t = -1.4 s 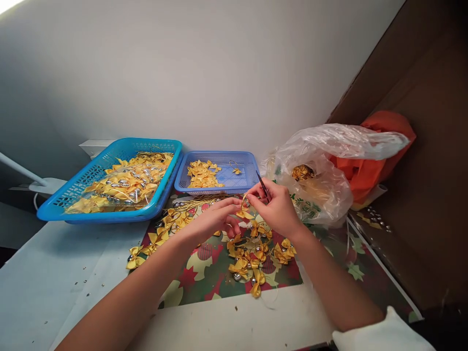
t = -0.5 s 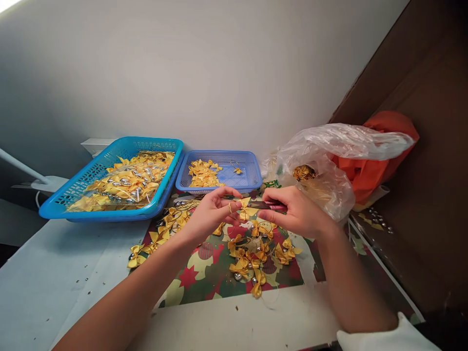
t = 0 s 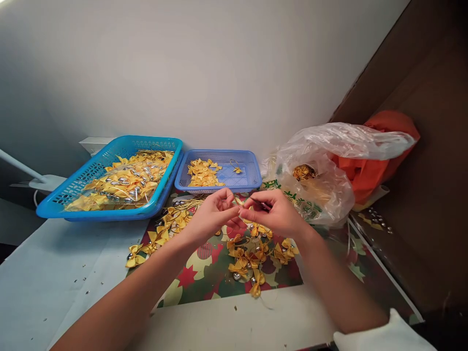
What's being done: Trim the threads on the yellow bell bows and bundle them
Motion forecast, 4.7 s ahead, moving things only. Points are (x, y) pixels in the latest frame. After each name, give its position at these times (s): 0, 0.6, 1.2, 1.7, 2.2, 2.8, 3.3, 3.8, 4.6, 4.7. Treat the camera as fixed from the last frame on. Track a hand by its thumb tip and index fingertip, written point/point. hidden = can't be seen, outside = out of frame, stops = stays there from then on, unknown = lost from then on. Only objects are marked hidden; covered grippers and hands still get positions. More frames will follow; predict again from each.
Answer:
dark thread snips: (260, 205) (263, 189) (264, 190) (262, 190) (257, 205) (258, 204) (256, 202) (254, 203) (273, 194) (273, 194)
yellow bell bow: (242, 204) (244, 208) (243, 206) (240, 205) (238, 201) (238, 204) (239, 206) (239, 207) (224, 212) (223, 213)
left hand: (251, 208)/(230, 205) (253, 218)/(246, 206) (251, 218)/(249, 206) (249, 213)/(242, 202) (249, 209)/(241, 198) (251, 213)/(245, 199) (251, 214)/(245, 200) (250, 213)/(245, 200) (234, 215)/(232, 215) (233, 214)/(230, 216)
right hand: (239, 213)/(242, 217) (241, 196)/(246, 201) (242, 195)/(250, 203) (242, 197)/(251, 203) (253, 213)/(262, 216) (250, 209)/(257, 211) (249, 208)/(258, 206) (248, 209)/(257, 207) (259, 198)/(269, 202) (259, 198)/(270, 202)

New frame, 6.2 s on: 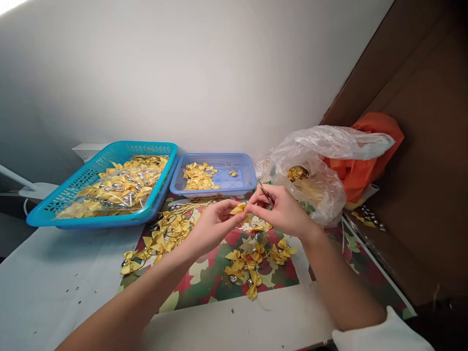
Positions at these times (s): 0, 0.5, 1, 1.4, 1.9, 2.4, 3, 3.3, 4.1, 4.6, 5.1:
dark thread snips: (266, 194) (259, 196) (259, 199) (256, 199) (253, 200) (257, 199) (255, 208) (252, 214) (260, 191) (260, 190) (258, 200)
yellow bell bow: (240, 210) (237, 201) (237, 203) (237, 203) (237, 203) (237, 203) (231, 221) (231, 222) hidden hidden hidden
yellow bell bow: hidden hidden hidden hidden hidden hidden (258, 228) (253, 229) (240, 202) stops
left hand: (250, 214)/(249, 213) (238, 202)/(237, 211) (237, 201)/(236, 211) (237, 202)/(237, 212) (238, 202)/(238, 212) (239, 202)/(238, 210) (232, 219)/(228, 226) (223, 215)/(229, 215) (242, 208)/(235, 201) (242, 207)/(234, 202) (245, 208)/(238, 203)
right hand: (247, 205)/(260, 208) (255, 199)/(261, 207) (249, 203)/(257, 209) (246, 203)/(252, 209) (244, 204)/(250, 212) (248, 202)/(256, 210) (268, 223)/(262, 218) (261, 231)/(258, 222) (235, 210)/(259, 200) (238, 204)/(258, 200) (248, 205)/(249, 207)

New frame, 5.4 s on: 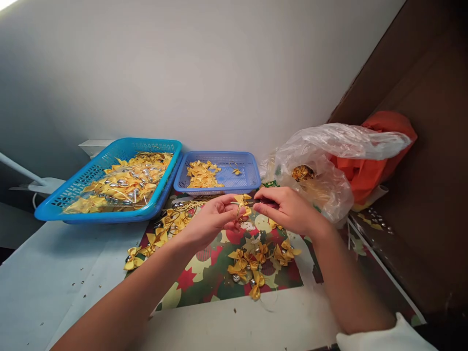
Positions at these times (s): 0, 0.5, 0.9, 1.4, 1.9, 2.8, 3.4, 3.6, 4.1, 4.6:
dark thread snips: (263, 202) (259, 202) (262, 203) (268, 212) (265, 209) (259, 210) (259, 212) (258, 210) (256, 207) (256, 207)
left hand: (251, 209)/(245, 203) (250, 209)/(245, 204) (246, 207)/(244, 207) (249, 211)/(242, 203) (247, 209)/(241, 208) stops
right hand: (253, 206)/(257, 209) (251, 204)/(256, 211) (254, 204)/(259, 210) (259, 220)/(267, 218) (254, 217)/(262, 216) (249, 216)/(258, 214) (250, 216)/(259, 215) (248, 214)/(260, 217) (247, 210)/(254, 208) (247, 209)/(254, 209)

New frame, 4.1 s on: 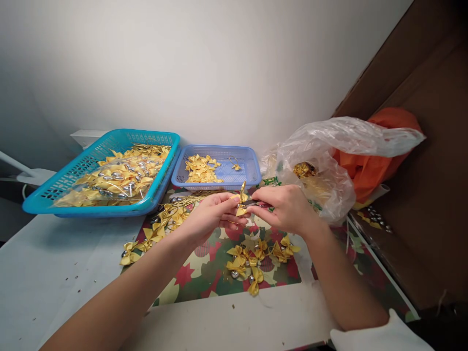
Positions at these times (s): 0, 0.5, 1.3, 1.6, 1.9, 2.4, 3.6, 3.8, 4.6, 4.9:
dark thread snips: (257, 204) (256, 203) (292, 216) (291, 222) (269, 242) (277, 248) (248, 244) (248, 245) (268, 239) (274, 253)
yellow bell bow: (242, 202) (243, 202) (229, 226) (234, 229) hidden hidden hidden hidden hidden hidden
yellow bell bow: hidden hidden hidden hidden (250, 250) (233, 237) (235, 250) (236, 251) hidden hidden
left hand: (246, 199)/(239, 207) (247, 199)/(240, 206) (238, 227)/(235, 235) (249, 230)/(250, 223) (245, 231)/(250, 236) (234, 238)/(228, 239) (236, 246)/(225, 248) (235, 244)/(226, 247) (237, 255)/(236, 249) (240, 258)/(244, 249)
right hand: (248, 207)/(255, 205) (248, 205)/(255, 205) (285, 225)/(292, 222) (283, 222)/(292, 229) (266, 242)/(267, 247) (274, 252)/(274, 247) (245, 246)/(246, 248) (246, 245)/(247, 250) (251, 245)/(262, 245) (252, 252)/(268, 255)

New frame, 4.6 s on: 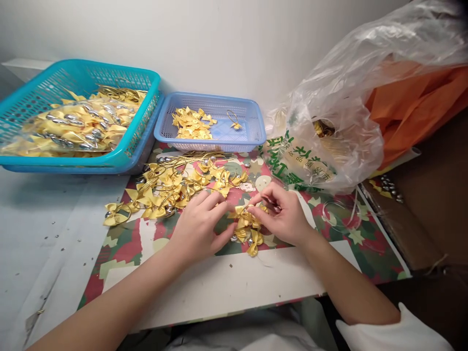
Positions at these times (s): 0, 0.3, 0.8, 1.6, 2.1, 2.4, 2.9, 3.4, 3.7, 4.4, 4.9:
dark thread snips: (271, 204) (279, 218) (313, 196) (274, 208) (280, 205) (277, 207) (252, 213) (261, 211) (258, 210) (247, 212) (247, 214)
yellow bell bow: (245, 216) (243, 225) (262, 219) (237, 228) (242, 225) (236, 217) (232, 213) (231, 213) (232, 211) (233, 215) (234, 216)
left hand: (234, 220)/(233, 213) (237, 222)/(243, 213) (240, 215)/(240, 214) (217, 237)/(217, 221) (241, 222)/(233, 208) (240, 221)/(223, 217) (235, 219)/(237, 204) (235, 217)/(234, 201) (234, 215)/(234, 200) (236, 219)/(237, 203) (237, 220)/(236, 204)
right hand: (250, 209)/(263, 209) (252, 216)/(270, 220) (279, 192)/(297, 201) (241, 218)/(267, 219) (244, 211)/(271, 216) (249, 217)/(272, 213) (247, 223)/(248, 214) (260, 216)/(261, 208) (253, 216)/(256, 206) (245, 218)/(247, 212) (246, 216)/(246, 215)

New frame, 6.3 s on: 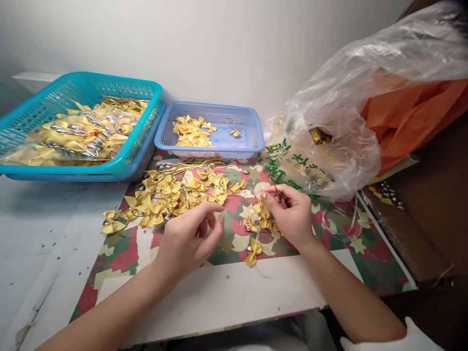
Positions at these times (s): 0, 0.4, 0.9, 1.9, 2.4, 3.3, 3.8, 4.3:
dark thread snips: (280, 197) (270, 225) (262, 225) (256, 224) (260, 227) (248, 226) (267, 207) (270, 204)
yellow bell bow: (263, 209) (248, 240) (239, 227) (239, 228) (235, 224) (236, 227) (224, 215) (224, 213)
left hand: (218, 218)/(221, 215) (244, 241)/(243, 224) (236, 229)/(235, 216) (239, 230)/(236, 214) (234, 228)/(228, 227) (240, 232)/(235, 219) (224, 221)/(227, 215) (224, 237)/(234, 240)
right hand: (264, 194)/(261, 201) (244, 224)/(243, 228) (257, 234)/(259, 227) (246, 228)/(255, 230) (257, 234)/(262, 229) (247, 229)/(253, 229) (258, 215)/(264, 206) (272, 210)/(272, 213)

